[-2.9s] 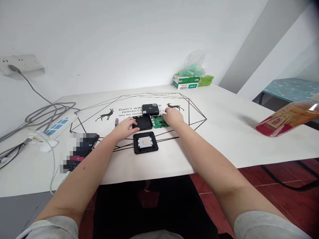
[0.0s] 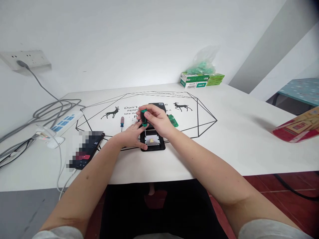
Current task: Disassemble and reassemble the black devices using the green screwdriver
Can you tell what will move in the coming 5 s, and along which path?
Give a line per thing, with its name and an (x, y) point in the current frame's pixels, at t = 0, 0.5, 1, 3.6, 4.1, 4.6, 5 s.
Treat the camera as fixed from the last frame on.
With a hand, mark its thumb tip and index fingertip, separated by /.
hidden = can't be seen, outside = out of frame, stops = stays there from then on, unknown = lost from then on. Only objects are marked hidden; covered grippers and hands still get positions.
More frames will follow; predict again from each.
green and black screwdriver: (145, 120) (146, 119) (147, 119) (147, 118) (150, 114) (152, 112) (157, 108)
left hand: (148, 150)/(148, 125) (148, 149)/(148, 125) (148, 149)/(148, 125) (147, 149)/(148, 126) (148, 139)/(147, 134) (145, 135)/(144, 139) (146, 135)/(144, 138)
right hand: (143, 112)/(139, 111) (147, 112)/(145, 109) (148, 113)/(143, 107) (150, 115)/(143, 108) (148, 113)/(151, 103) (150, 112)/(152, 102) (154, 108)/(159, 98)

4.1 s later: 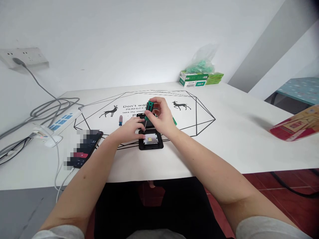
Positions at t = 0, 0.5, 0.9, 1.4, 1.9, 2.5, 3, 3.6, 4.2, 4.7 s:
green and black screwdriver: (149, 112) (151, 111) (155, 106) (164, 101) (154, 110) (144, 122) stops
left hand: (147, 137)/(145, 133) (144, 134)/(143, 138) (145, 133)/(143, 136) (144, 126)/(140, 130) (128, 114)/(130, 117) (144, 147)/(146, 138) stops
right hand: (147, 112)/(149, 102) (148, 110)/(151, 101) (153, 106)/(158, 96) (161, 100)/(168, 91) (151, 109)/(155, 100) (142, 122)/(141, 113) (139, 123)/(143, 115) (145, 115)/(139, 116) (143, 117)/(144, 112) (147, 112)/(140, 114)

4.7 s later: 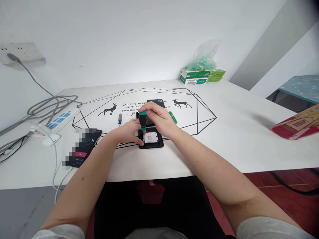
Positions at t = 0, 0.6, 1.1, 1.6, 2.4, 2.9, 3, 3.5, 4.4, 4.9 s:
green and black screwdriver: (143, 121) (144, 119) (142, 119) (145, 119) (144, 118) (144, 117) (144, 117) (153, 106) (153, 111) (153, 112)
left hand: (142, 144)/(145, 135) (142, 144)/(147, 122) (143, 143)/(147, 125) (143, 143)/(147, 125) (143, 143)/(145, 124) (144, 143)/(146, 123) (143, 143)/(147, 123) (144, 130)/(143, 132) (148, 144)/(143, 136) (145, 143)/(140, 137)
right hand: (146, 110)/(139, 112) (146, 116)/(138, 108) (143, 113)/(140, 111) (143, 117)/(141, 110) (140, 118)/(145, 108) (139, 119)/(139, 106) (141, 118)/(140, 103) (148, 106)/(153, 95) (152, 113)/(149, 102) (151, 113)/(149, 103)

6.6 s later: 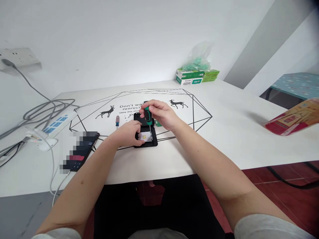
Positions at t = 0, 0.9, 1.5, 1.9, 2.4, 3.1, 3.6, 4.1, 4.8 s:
green and black screwdriver: (148, 117) (152, 118) (148, 117) (148, 116) (148, 117) (149, 116) (151, 115) (150, 116) (152, 110)
left hand: (143, 142)/(138, 136) (146, 143)/(142, 135) (146, 141)/(148, 127) (146, 141)/(148, 127) (146, 140)/(149, 128) (147, 140)/(149, 128) (146, 141)/(148, 127) (146, 141)/(148, 128) (149, 139)/(149, 130)
right hand: (147, 108)/(143, 108) (146, 110)/(146, 108) (147, 107)/(145, 108) (147, 107)/(144, 107) (147, 110)/(142, 107) (151, 100)/(146, 106) (151, 105)/(146, 103) (147, 109)/(146, 104) (147, 104)/(152, 97)

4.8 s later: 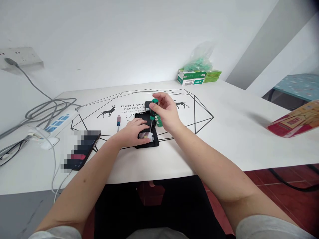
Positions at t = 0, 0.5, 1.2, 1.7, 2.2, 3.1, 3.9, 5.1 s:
green and black screwdriver: (154, 110) (157, 109) (169, 101) (185, 120) (181, 114) stops
silver metal plate with yellow pad: (147, 137) (147, 137) (147, 137) (147, 137) (145, 137) (167, 135) stops
green circuit board: (159, 121) (159, 121) (159, 121) (159, 121) (159, 121) (161, 119) (163, 112) (144, 116)
left hand: (149, 139)/(150, 130) (153, 135)/(154, 138) (145, 125)/(144, 128) (125, 117)/(129, 118) (140, 134)/(141, 127) (140, 133)/(141, 128) (139, 128)/(139, 127) (142, 121)/(138, 117)
right hand: (149, 104)/(153, 97) (151, 101)/(157, 97) (166, 103)/(167, 101) (176, 110)/(179, 109) (148, 143)/(145, 139) (167, 131)/(165, 127) (165, 114)/(163, 114) (148, 117)/(145, 119)

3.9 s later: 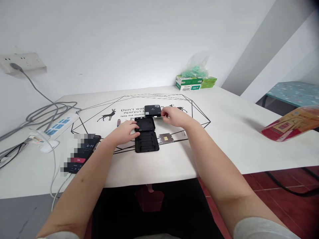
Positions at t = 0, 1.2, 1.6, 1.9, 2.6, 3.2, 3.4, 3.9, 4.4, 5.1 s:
silver metal plate with yellow pad: (166, 138) (166, 138) (166, 138) (166, 138) (166, 138) (166, 138) (166, 138) (166, 138) (165, 139) (153, 132)
green circuit board: (162, 117) (144, 120) (145, 122) stops
left hand: (139, 132)/(138, 131) (141, 125)/(138, 121) (142, 124)/(138, 121) (141, 126)/(138, 122) (140, 129)/(138, 125) (139, 129)/(138, 127) (139, 129)/(138, 128) (139, 129)/(139, 128) (139, 144)/(140, 122) (140, 144)/(139, 123)
right hand: (165, 118)/(162, 118) (147, 121)/(145, 123) (148, 127)/(150, 120) (150, 128)/(153, 126) (152, 129)/(153, 125) (151, 129)/(152, 126) (150, 129)/(154, 128) (153, 128)/(155, 128) (168, 145)/(168, 137) (155, 140)/(154, 132)

